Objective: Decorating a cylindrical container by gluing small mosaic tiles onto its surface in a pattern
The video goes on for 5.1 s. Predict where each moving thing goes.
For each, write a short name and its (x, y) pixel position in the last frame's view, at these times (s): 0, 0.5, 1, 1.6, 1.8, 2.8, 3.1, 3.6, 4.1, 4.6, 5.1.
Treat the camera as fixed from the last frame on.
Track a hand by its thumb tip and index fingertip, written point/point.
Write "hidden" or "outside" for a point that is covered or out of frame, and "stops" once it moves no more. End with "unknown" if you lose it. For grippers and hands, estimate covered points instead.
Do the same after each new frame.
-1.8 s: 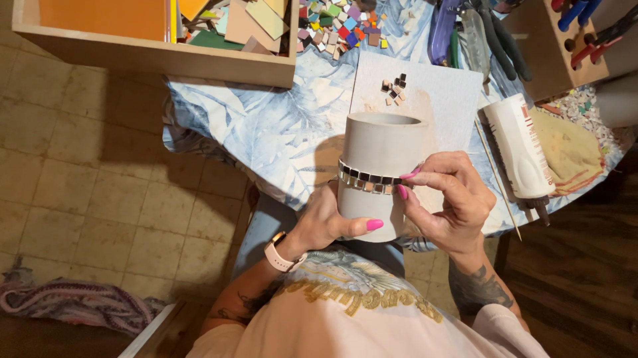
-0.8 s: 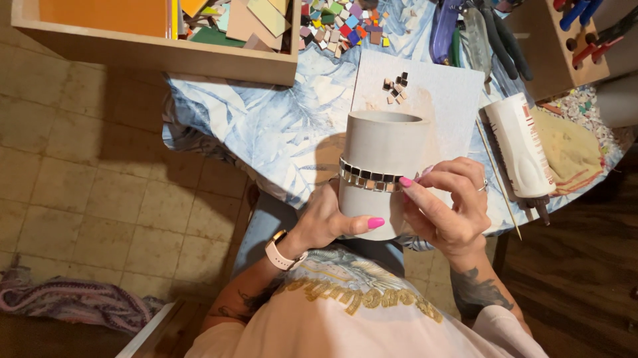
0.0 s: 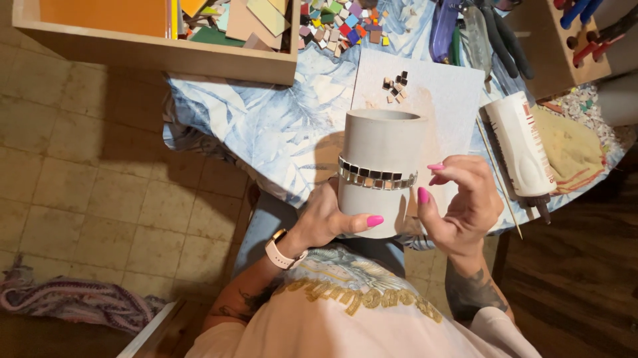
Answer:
gray cylindrical pot with mosaic band: (379, 174) (379, 172) (379, 172) (384, 179) (393, 182) (423, 168) (428, 158) (435, 157) (440, 159) (433, 170) (412, 165)
left hand: (384, 221)/(374, 191) (384, 219)/(370, 190) (387, 221)/(368, 188) (411, 232)/(374, 185) (412, 237)/(373, 185) (447, 235)/(390, 170) (483, 251)/(403, 189) (458, 264)/(397, 169) (443, 255)/(389, 180) (465, 257)/(393, 166) (451, 241)/(392, 181)
right hand: (418, 188)/(433, 170) (395, 202)/(394, 203) (396, 202)/(394, 200) (404, 223)/(404, 210) (411, 228)/(414, 216) (439, 256)/(447, 190) (440, 219)/(447, 179) (458, 194)/(442, 165) (460, 194)/(443, 166) (426, 231)/(447, 198) (400, 226)/(438, 201)

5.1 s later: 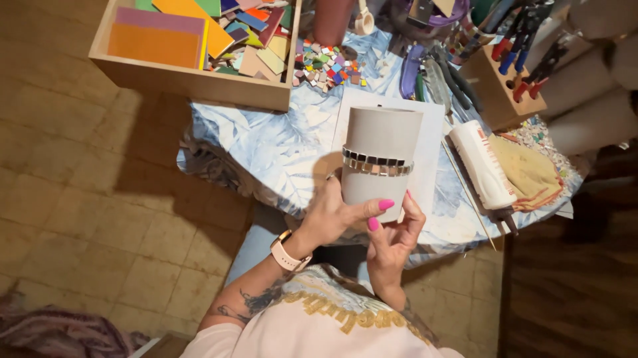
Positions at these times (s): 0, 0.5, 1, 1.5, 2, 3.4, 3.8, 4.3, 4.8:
gray cylindrical pot with mosaic band: (379, 162) (369, 141) (364, 139) (371, 137) (375, 142) (331, 148) (329, 147) (334, 154) (328, 151)
left hand: (401, 203)/(363, 175) (376, 169)/(356, 161) (365, 171)/(334, 160) (372, 187)/(333, 143) (374, 172)/(356, 162) (333, 180)/(327, 168) (330, 178)/(320, 174) (351, 189)/(321, 180) (327, 181)/(319, 168)
right hand: (374, 221)/(406, 200) (372, 198)/(393, 166) (363, 190)/(386, 159) (383, 185)/(387, 166) (379, 200)/(396, 172) (344, 201)/(355, 170) (345, 199)/(353, 171) (372, 161)/(378, 152) (352, 139)/(343, 93)

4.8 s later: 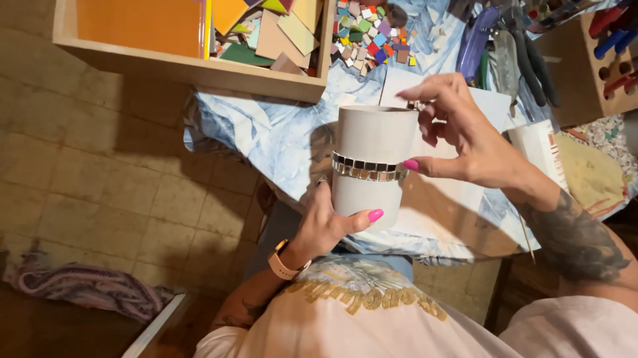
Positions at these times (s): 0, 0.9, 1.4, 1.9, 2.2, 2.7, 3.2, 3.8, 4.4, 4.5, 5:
gray cylindrical pot with mosaic band: (372, 167) (374, 167) (371, 166) (378, 167) (381, 171) (380, 170) (380, 169) (390, 175) (385, 174) (377, 173) (370, 172)
left hand: (374, 215)/(357, 180) (379, 214)/(364, 184) (376, 214)/(356, 184) (386, 216)/(350, 199) (396, 225)/(348, 203) (394, 223)/(346, 197) (393, 222)/(346, 200) (406, 230)/(353, 188) (402, 227)/(354, 193) (394, 227)/(353, 192) (383, 219)/(352, 188)
right hand: (408, 164)/(401, 100) (402, 170)/(395, 126) (400, 168)/(395, 126) (410, 169)/(399, 125) (406, 175)/(402, 126) (408, 170)/(402, 123) (406, 172)/(402, 123) (417, 185)/(417, 136) (409, 183)/(409, 123) (413, 179)/(409, 100) (410, 179)/(404, 107)

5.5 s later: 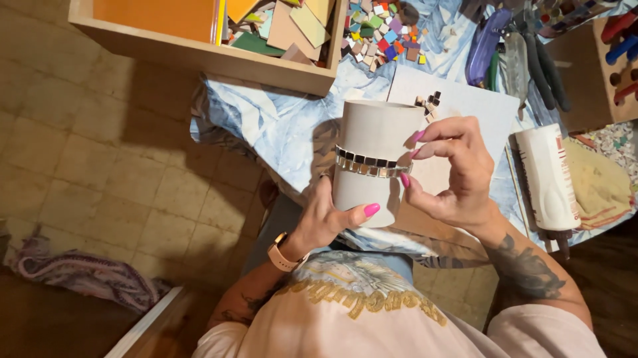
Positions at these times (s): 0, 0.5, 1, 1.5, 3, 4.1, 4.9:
left hand: (391, 209)/(358, 178) (390, 212)/(356, 175) (383, 213)/(354, 179) (384, 214)/(354, 179) (385, 216)/(356, 177) (386, 216)/(350, 179) (372, 215)/(353, 185)
right hand: (399, 175)/(415, 156) (393, 168)/(406, 161) (390, 167)/(402, 161) (390, 168)/(402, 162) (388, 169)/(402, 163) (402, 179)/(400, 177) (437, 192)/(447, 189)

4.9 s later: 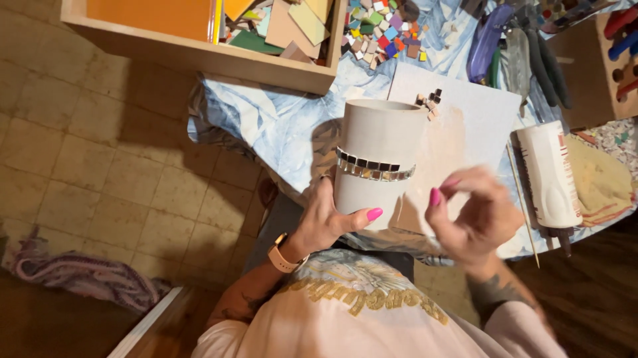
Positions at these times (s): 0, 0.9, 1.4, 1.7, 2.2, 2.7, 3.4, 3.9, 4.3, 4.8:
gray cylindrical pot with mosaic band: (377, 164) (378, 166) (381, 166) (380, 165) (381, 164) (379, 170) (390, 217) (399, 220) (405, 214) (471, 224)
left hand: (374, 215)/(354, 184) (382, 218)/(353, 179) (383, 219)/(353, 176) (381, 217)/(351, 178) (384, 219)/(354, 175) (381, 222)/(350, 180) (398, 274)/(345, 229) (406, 276)/(351, 225) (419, 272)/(356, 213) (470, 350)/(446, 253)
right hand: (440, 191)/(450, 188) (390, 188)/(406, 200) (392, 188)/(405, 204) (392, 188)/(406, 203) (396, 188)/(408, 203) (398, 234)/(420, 225) (402, 264)/(390, 247) (411, 261)/(395, 249) (429, 254)/(400, 232) (454, 263)/(429, 212)

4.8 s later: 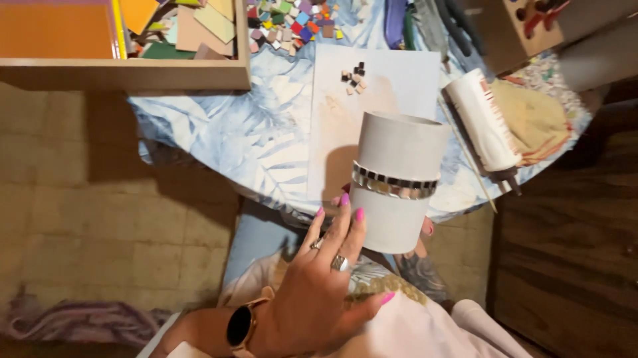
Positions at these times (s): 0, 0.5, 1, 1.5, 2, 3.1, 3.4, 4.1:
gray cylindrical pot with mosaic band: (396, 183) (418, 193) (429, 194) (437, 195) (416, 186) (390, 177) (374, 172) (349, 155)
left hand: (394, 296)/(362, 212) (403, 319)/(394, 237) (406, 321)/(403, 241) (408, 331)/(407, 248) (395, 308)/(382, 222) (382, 273)/(342, 194) (376, 265)/(342, 190) (352, 241)/(318, 188)
right hand: (395, 224)/(373, 184) (397, 207)/(386, 180) (411, 214)/(398, 186) (420, 218)/(406, 189) (417, 223)/(396, 181) (384, 227)/(377, 196) (363, 222)/(377, 182) (340, 198)/(355, 164)

